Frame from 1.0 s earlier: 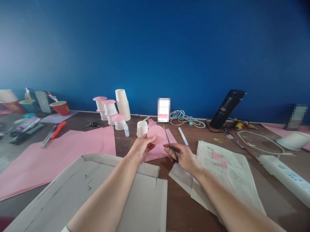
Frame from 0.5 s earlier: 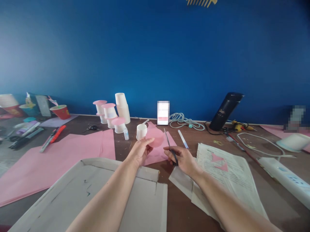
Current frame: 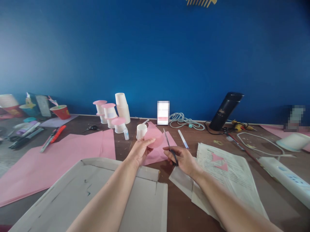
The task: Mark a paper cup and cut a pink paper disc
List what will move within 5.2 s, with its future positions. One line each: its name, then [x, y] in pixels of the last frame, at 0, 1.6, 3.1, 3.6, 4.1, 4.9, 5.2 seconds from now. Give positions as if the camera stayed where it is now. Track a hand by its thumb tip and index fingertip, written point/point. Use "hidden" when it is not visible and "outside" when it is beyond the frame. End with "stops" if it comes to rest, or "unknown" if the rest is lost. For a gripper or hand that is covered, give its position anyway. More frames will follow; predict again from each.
pink paper disc: [154, 138] [148, 135] [165, 132] [165, 133] [163, 131] stops
black-handled scissors: [170, 148] [180, 142] hidden [180, 141] [178, 143] stops
left hand: [156, 138]/[154, 136] [149, 140]/[147, 140] [167, 134]/[165, 137] [167, 135]/[164, 135] [166, 134]/[162, 134] [164, 132]/[160, 134] [163, 133]/[160, 135]
right hand: [164, 151]/[162, 149] [175, 142]/[172, 142] unknown

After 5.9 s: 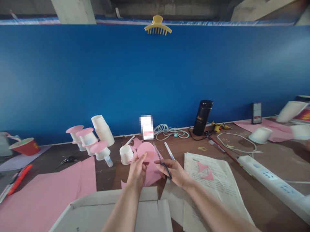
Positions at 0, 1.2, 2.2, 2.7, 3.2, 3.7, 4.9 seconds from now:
black-handled scissors: [162, 162] [162, 165] [159, 168] [158, 170] stops
right hand: [157, 166]/[154, 164] [156, 167]/[154, 165] [153, 173]/[152, 170] [153, 176]/[151, 171] stops

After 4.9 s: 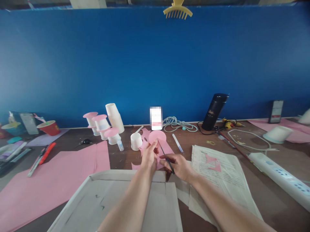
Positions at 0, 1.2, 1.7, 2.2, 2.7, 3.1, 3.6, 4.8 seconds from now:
pink paper disc: [157, 139] [157, 139] [156, 140] [152, 138] [155, 136] [158, 137] [160, 139] [168, 144]
black-handled scissors: [166, 157] [166, 157] [165, 158] [165, 158] [173, 151] [172, 146] [170, 152] [171, 156]
left hand: [157, 139]/[155, 143] [157, 140]/[154, 143] [157, 140]/[154, 143] [152, 138]/[149, 143] [154, 139]/[153, 141] [156, 139]/[154, 141] [158, 140]/[156, 142] [165, 143]/[163, 142]
right hand: [161, 162]/[159, 159] [162, 162]/[160, 160] [161, 162]/[159, 160] [161, 162]/[159, 161] [168, 155]/[177, 158] [170, 153]/[172, 154] [170, 155]/[172, 153] [174, 146]/[175, 144]

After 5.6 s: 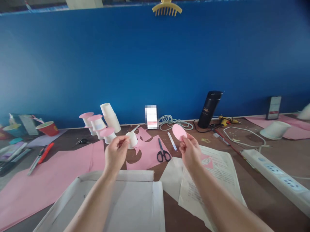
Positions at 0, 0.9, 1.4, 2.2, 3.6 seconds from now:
pink paper disc: [179, 133] [156, 146] [155, 148] [123, 150] [151, 147]
shallow white cardboard tray: [107, 207] [107, 207] [107, 207] [97, 225] [115, 199]
left hand: [129, 140]/[130, 139] [145, 155]/[152, 151] [147, 155]/[152, 155] [116, 161]/[115, 157] [144, 147]/[147, 145]
right hand: [182, 136]/[184, 135] [161, 147]/[161, 146] [159, 148]/[159, 147] [148, 214]/[135, 199] [163, 146]/[161, 147]

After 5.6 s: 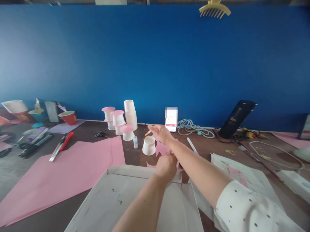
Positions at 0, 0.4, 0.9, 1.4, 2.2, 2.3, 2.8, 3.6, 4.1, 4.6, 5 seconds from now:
small round white piece: hidden hidden hidden hidden hidden hidden hidden [189, 161] [184, 159] [179, 153] [181, 155]
left hand: [177, 160]/[179, 157] [179, 160]/[180, 154] [177, 158]/[178, 157] [166, 157]/[170, 158] [167, 152]/[167, 156] [166, 150]/[166, 152] [170, 154]/[174, 153] [170, 154]/[174, 151] [185, 161]/[186, 158] [177, 155]/[180, 150] [179, 156]/[182, 152]
right hand: [149, 129]/[151, 131] [144, 138]/[148, 134] [153, 125]/[155, 121] [186, 148]/[188, 144] [182, 158]/[179, 151] [183, 157]/[179, 154] [180, 153]/[180, 161] [189, 145]/[183, 150] [194, 143]/[180, 146] [184, 154]/[178, 152] [184, 154]/[180, 154]

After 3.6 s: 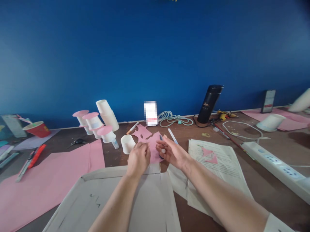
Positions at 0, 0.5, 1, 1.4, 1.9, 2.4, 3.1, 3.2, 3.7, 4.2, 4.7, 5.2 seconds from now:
small round white piece: [164, 151] [159, 150] [153, 146] [155, 147] [156, 148] [156, 148] [155, 147] [155, 148] [150, 145] hidden hidden hidden
left hand: [147, 148]/[151, 144] [160, 152]/[162, 149] [152, 147]/[155, 143] [154, 149]/[157, 144] [153, 149]/[157, 146] [154, 149]/[157, 148] [153, 150]/[156, 149] [154, 150]/[156, 150] [150, 146]/[149, 146] [145, 153]/[146, 151] [148, 147]/[152, 145] [154, 147]/[156, 149]
right hand: [163, 136]/[158, 142] [167, 133]/[154, 139] [156, 146]/[152, 145] [156, 146]/[155, 147] [156, 148]/[155, 147] [156, 148]/[157, 148] [157, 148]/[156, 149] [157, 148]/[155, 149] [157, 143]/[155, 146] [161, 139]/[161, 142] [161, 140]/[163, 140] [167, 139]/[166, 136]

